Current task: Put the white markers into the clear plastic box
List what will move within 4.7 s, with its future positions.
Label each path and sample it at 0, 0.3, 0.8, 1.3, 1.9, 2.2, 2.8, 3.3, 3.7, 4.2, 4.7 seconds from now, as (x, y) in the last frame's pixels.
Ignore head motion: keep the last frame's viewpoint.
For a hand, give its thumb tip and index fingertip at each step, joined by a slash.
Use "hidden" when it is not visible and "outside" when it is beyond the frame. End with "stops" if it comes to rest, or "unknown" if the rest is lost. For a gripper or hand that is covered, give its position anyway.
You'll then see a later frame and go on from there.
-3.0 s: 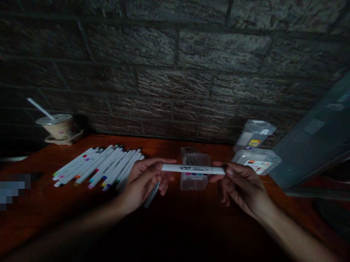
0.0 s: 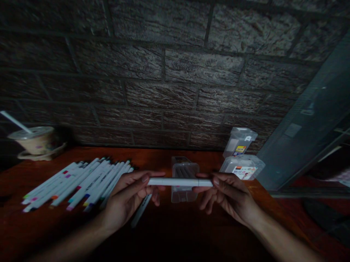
white marker with blue ends: (180, 182) (182, 182) (182, 188) (181, 195) (183, 189) (182, 188) (183, 194) (183, 186) (183, 186) (184, 189) (182, 184)
left hand: (153, 176)/(164, 172) (155, 178)/(165, 173) (164, 189)/(169, 183) (170, 198)/(170, 192) (165, 190)/(172, 185) (165, 188)/(171, 184) (169, 193)/(170, 193) (158, 183)/(167, 177) (166, 188)/(171, 181) (167, 191)/(173, 185) (159, 182)/(169, 177)
right hand: (212, 179)/(197, 176) (213, 177)/(199, 176) (202, 189)/(197, 186) (195, 199)/(194, 194) (199, 189)/(197, 189) (199, 189)/(196, 186) (198, 194)/(197, 196) (209, 183)/(199, 180) (202, 188)/(196, 180) (199, 190)/(195, 186) (209, 181)/(202, 179)

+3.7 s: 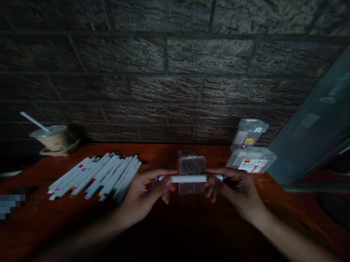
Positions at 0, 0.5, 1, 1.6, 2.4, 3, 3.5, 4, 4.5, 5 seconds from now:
left hand: (173, 179)/(178, 173) (174, 183)/(180, 177) (166, 174)/(176, 169) (163, 172)/(175, 166) (179, 187)/(181, 180) (171, 176)/(176, 172) (162, 171)/(171, 166) (164, 172)/(173, 168) (172, 178)/(175, 171) (176, 186)/(177, 180)
right hand: (209, 180)/(203, 173) (206, 182)/(202, 178) (216, 173)/(209, 171) (220, 168)/(206, 166) (205, 186)/(205, 181) (210, 175)/(204, 175) (215, 170)/(204, 169) (217, 168)/(204, 168) (207, 180)/(205, 172) (203, 187)/(204, 181)

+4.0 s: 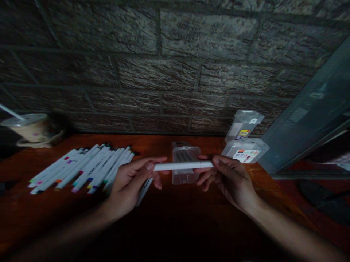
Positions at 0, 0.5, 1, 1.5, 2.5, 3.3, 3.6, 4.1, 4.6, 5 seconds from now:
white marker with blue ends: (183, 166) (184, 168) (183, 174) (184, 166) (185, 166) (183, 174) (183, 172) (183, 167) stops
left hand: (157, 162)/(167, 158) (165, 169)/(169, 162) (170, 177)/(171, 171) (163, 164)/(169, 161) (161, 164)/(168, 160) (171, 177)/(170, 174) (168, 172)/(170, 170) (160, 162)/(168, 160) (157, 160)/(167, 159) (155, 159)/(166, 158)
right hand: (213, 158)/(200, 158) (202, 171)/(200, 163) (198, 177)/(199, 172) (204, 165)/(201, 166) (209, 161)/(201, 165) (197, 177)/(199, 174) (199, 172)/(199, 173) (209, 162)/(199, 166) (212, 161)/(200, 158) (214, 159)/(201, 158)

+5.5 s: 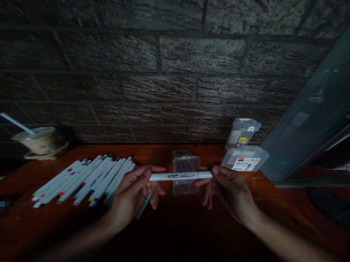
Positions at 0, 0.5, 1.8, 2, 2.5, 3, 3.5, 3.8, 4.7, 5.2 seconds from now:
white marker with blue ends: (181, 175) (181, 175) (184, 183) (183, 181) (183, 178) (181, 179) (188, 186) (200, 184) (190, 173) (189, 173)
left hand: (153, 170)/(165, 170) (152, 168)/(165, 169) (170, 187)/(168, 181) (168, 183)/(167, 178) (166, 182)/(165, 176) (161, 180)/(162, 174) (183, 198)/(188, 183) (219, 199)/(221, 182) (188, 190)/(193, 190) (189, 188)/(190, 179)
right hand: (212, 168)/(199, 170) (213, 168)/(200, 170) (201, 178)/(200, 185) (202, 177)/(200, 183) (198, 185)/(198, 175) (199, 184)/(197, 177) (200, 186)/(196, 180) (205, 181)/(200, 173) (193, 154)/(183, 144) (190, 168)/(186, 158)

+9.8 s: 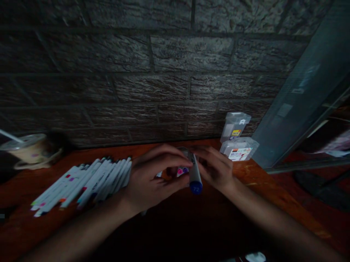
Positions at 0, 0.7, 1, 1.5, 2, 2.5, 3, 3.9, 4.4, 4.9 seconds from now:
white marker with blue ends: (194, 172) (195, 172) (195, 172) (194, 172) (192, 171) (200, 169) (194, 168) (193, 167) (186, 166) (181, 147)
left hand: (192, 172)/(194, 166) (192, 174)/(195, 169) (191, 172)/(196, 169) (190, 172)/(193, 167) (190, 172)/(193, 167) (194, 178)/(191, 167) (190, 172)/(193, 166) (191, 172)/(193, 165) (195, 178)/(195, 168) (172, 148)/(173, 141)
right hand: (193, 161)/(190, 153) (193, 161)/(190, 152) (194, 160)/(190, 152) (193, 162)/(189, 153) (193, 160)/(190, 153) (193, 162)/(187, 155) (193, 162)/(187, 154) (192, 162)/(186, 153) (195, 156)/(189, 150) (195, 152)/(194, 146)

